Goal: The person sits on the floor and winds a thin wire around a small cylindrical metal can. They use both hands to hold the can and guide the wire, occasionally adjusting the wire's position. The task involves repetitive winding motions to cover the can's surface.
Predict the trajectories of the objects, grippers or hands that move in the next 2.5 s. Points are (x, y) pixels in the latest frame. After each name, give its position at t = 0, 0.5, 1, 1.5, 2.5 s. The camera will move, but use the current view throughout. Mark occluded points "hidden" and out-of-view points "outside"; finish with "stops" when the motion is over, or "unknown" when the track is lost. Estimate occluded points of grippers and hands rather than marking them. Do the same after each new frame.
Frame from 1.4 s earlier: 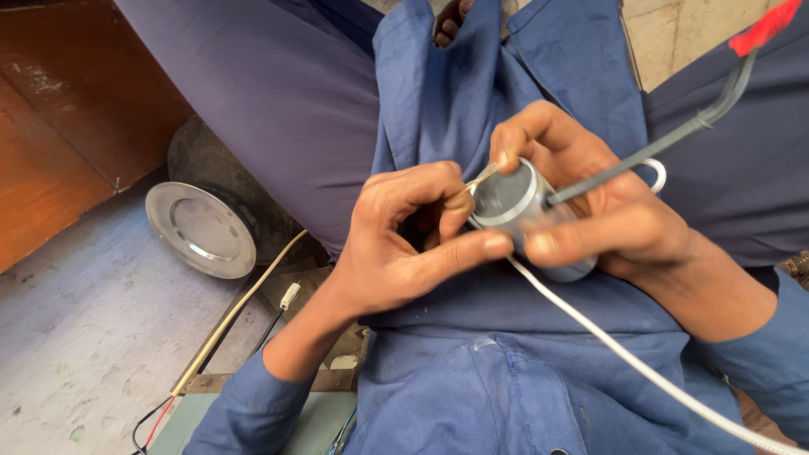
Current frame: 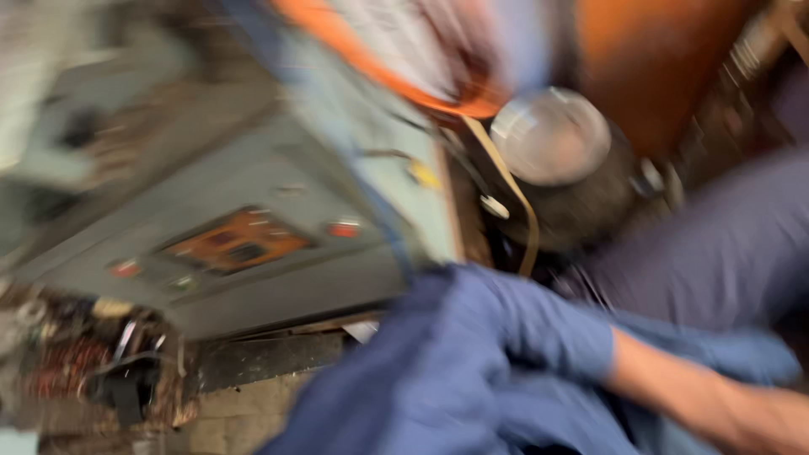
cylindrical metal can with wire leads: hidden hidden outside (737, 283) outside

